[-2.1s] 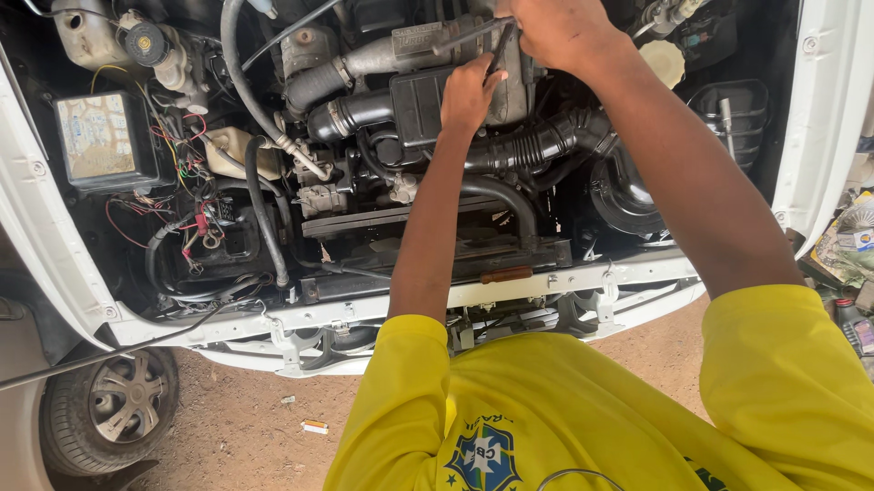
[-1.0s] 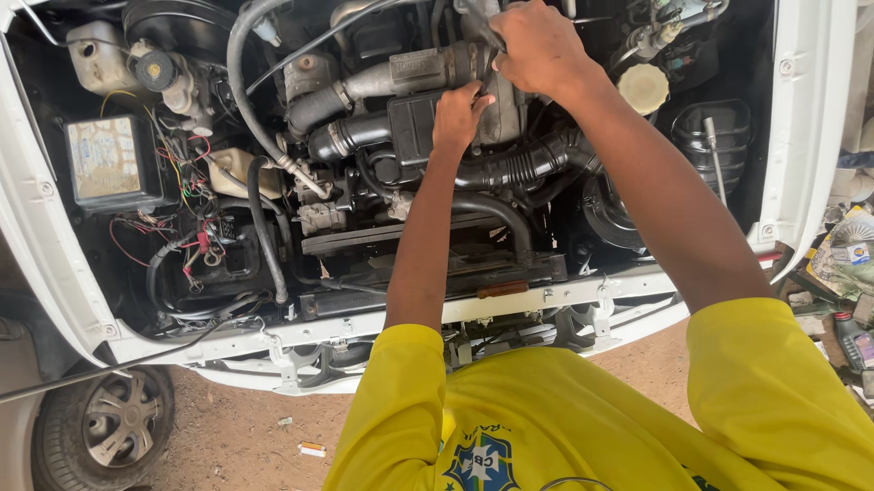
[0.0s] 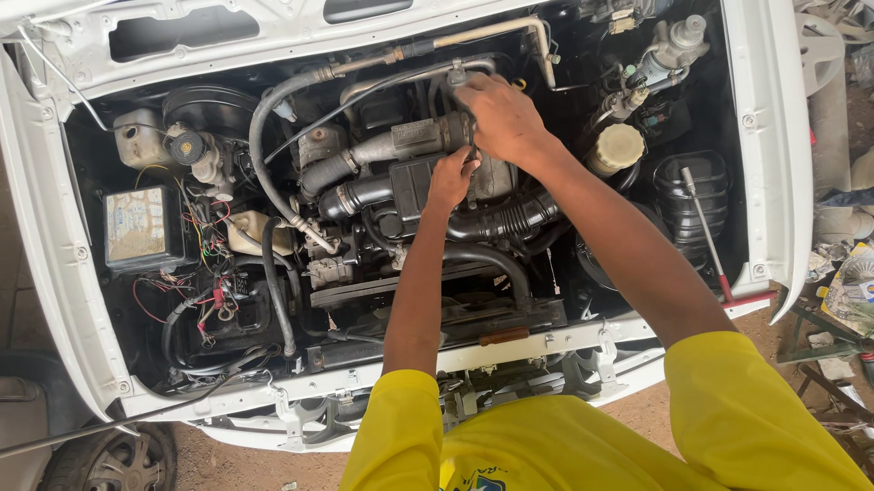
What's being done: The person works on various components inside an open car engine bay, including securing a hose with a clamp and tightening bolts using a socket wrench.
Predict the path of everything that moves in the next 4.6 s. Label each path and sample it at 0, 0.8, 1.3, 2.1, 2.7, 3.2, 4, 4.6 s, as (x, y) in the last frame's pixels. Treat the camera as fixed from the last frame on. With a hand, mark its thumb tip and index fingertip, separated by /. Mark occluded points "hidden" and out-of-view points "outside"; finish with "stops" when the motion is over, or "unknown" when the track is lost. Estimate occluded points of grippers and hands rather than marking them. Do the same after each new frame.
black T-handle socket wrench: (472, 125) (477, 134) (479, 118) (474, 136) (499, 111) (482, 135) (466, 119) (469, 130)
left hand: (477, 164)/(475, 156) (480, 165)/(473, 150) (480, 162)/(473, 155) (477, 171)/(475, 162) (480, 175)/(476, 156) (482, 180)/(479, 170) (418, 118)/(395, 94) (468, 101)/(447, 123)
right hand: (479, 128)/(468, 104) (486, 124)/(471, 125) (469, 123)/(494, 125) (489, 147)/(482, 135) (493, 98)/(515, 93) (477, 134)/(495, 130) (472, 141)/(491, 136) (468, 136)/(493, 147)

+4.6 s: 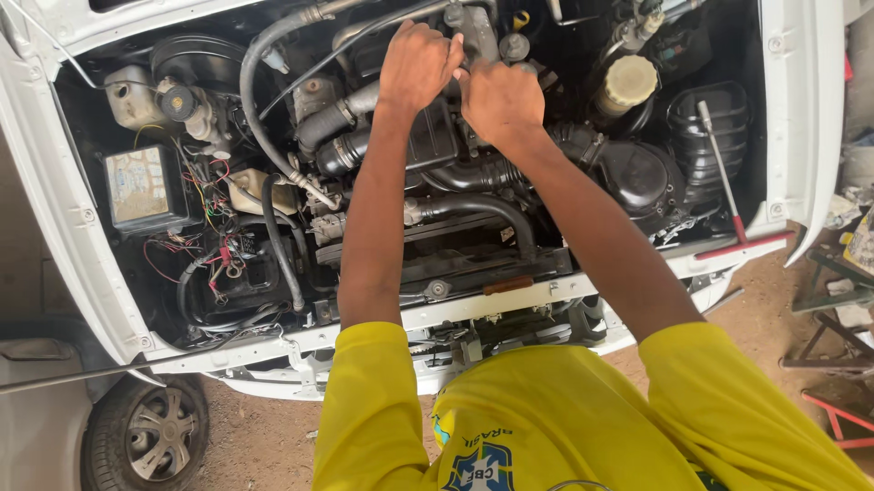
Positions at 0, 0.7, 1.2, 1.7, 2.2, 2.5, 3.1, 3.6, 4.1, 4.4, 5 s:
black T-handle socket wrench: (459, 68) (465, 56) (467, 58) (471, 92) (467, 65) (471, 96) (471, 96) (480, 101) (480, 105) (482, 96) (477, 85)
left hand: (457, 36)/(436, 63) (466, 47)/(451, 62) (467, 34)/(446, 61) (438, 67)/(431, 93) (466, 85)/(469, 78) (453, 113)/(449, 85) (487, 109)/(474, 101) (491, 120)/(484, 113) stops
right hand: (457, 74)/(485, 86) (481, 45)/(492, 76) (481, 50)/(492, 81) (466, 70)/(487, 76) unknown

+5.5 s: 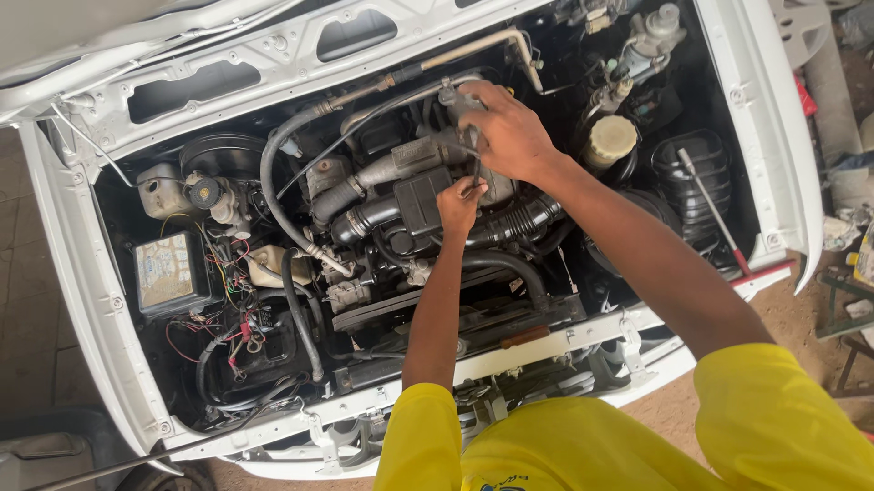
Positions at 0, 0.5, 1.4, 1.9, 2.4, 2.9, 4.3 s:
black T-handle socket wrench: (477, 155) (469, 156) (481, 176) (476, 177) (474, 182) (472, 169) (706, 251)
left hand: (488, 185)/(483, 179) (486, 188)/(484, 180) (485, 194)/(483, 183) (487, 189)/(484, 179) (483, 193)/(481, 182) (486, 193)/(482, 186) (513, 231)/(500, 210)
right hand: (483, 151)/(472, 143) (483, 161)/(470, 160) (489, 167)/(479, 169) (487, 173)/(479, 170) (484, 173)/(482, 176) (496, 166)/(480, 160) (750, 271)/(757, 262)

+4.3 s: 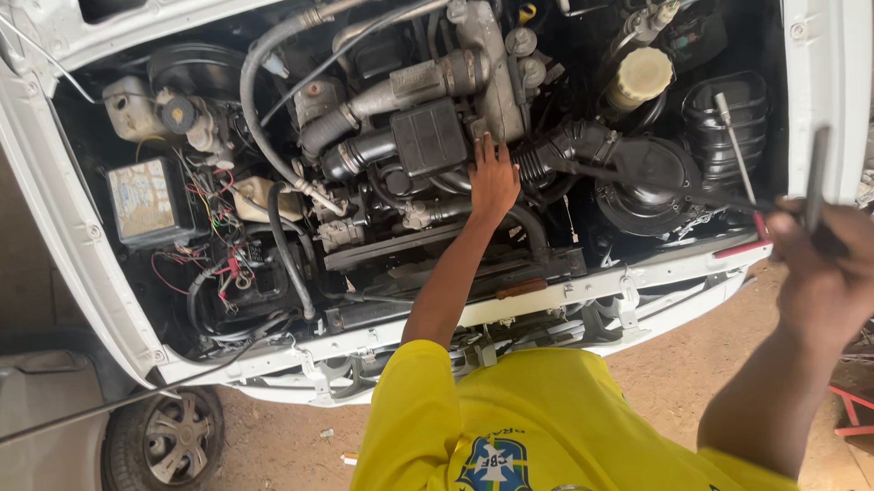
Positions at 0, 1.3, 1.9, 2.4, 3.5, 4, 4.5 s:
black T-handle socket wrench: (724, 199) (600, 355) (586, 414) (591, 431) (461, 397) (448, 278) (423, 207)
left hand: (514, 166)/(501, 142) (503, 291)/(500, 288) (478, 331)/(481, 337) (475, 343)/(479, 342) (412, 314)/(419, 305) (438, 305)/(431, 285) (439, 309)/(438, 285)
right hand: (770, 224)/(781, 214) (637, 387)/(645, 374) (625, 455)/(629, 447) (620, 476)/(622, 464) (471, 466)/(474, 445) (448, 289)/(457, 282) (427, 223)/(434, 211)

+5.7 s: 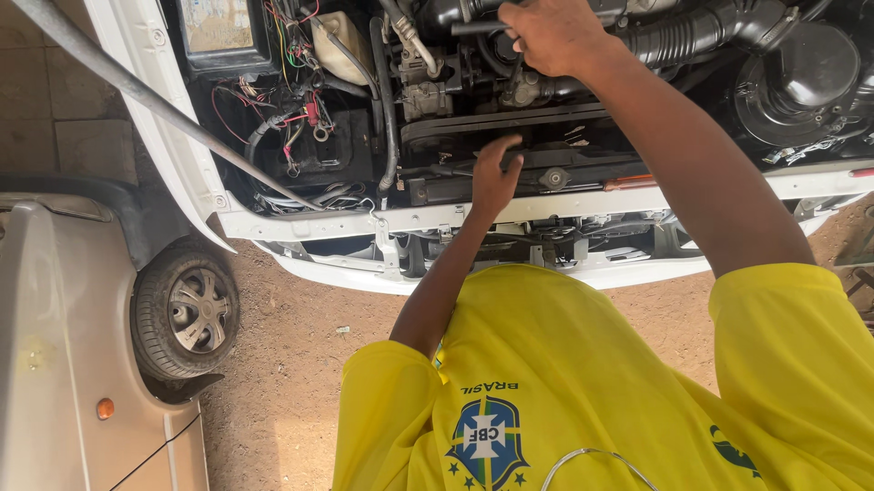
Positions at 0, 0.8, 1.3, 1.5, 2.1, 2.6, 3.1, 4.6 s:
black T-handle socket wrench: (508, 33) (483, 27) (485, 27) (510, 47) (508, 52) (514, 54) (517, 62) (508, 66)
left hand: (519, 158)/(517, 137) (489, 68)/(470, 47) (520, 59)/(514, 52) (515, 59)/(518, 54) (512, 78)/(515, 71) (515, 80)/(512, 82) (520, 84)/(514, 89) (518, 93)/(514, 93)
right hand: (519, 42)/(520, 30) (510, 38)/(511, 20) (506, 35)/(489, 27) (531, 52)/(496, 17) (534, 35)/(512, 0) (526, 35)/(491, 21) (537, 48)/(529, 33) (542, 32)/outside

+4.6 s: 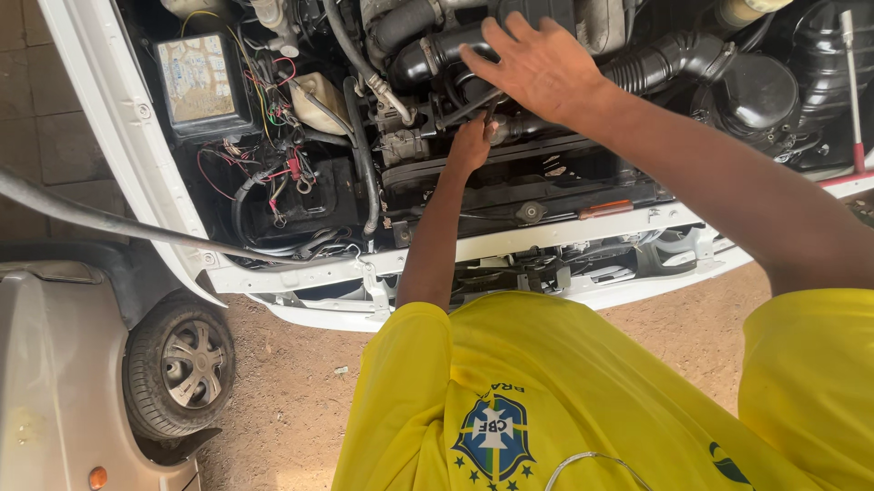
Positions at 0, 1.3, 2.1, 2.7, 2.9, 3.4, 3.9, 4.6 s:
black T-handle socket wrench: (483, 101) (450, 87) (489, 94) (484, 86) (482, 87) (473, 95) (473, 92) (468, 120)
right hand: (512, 76)/(473, 42) (516, 83)/(501, 47) (509, 92)/(484, 71) (494, 87)/(506, 68) (502, 73)/(489, 58) (502, 102)/(478, 91) (497, 108)/(491, 102) (478, 127)/(477, 105)

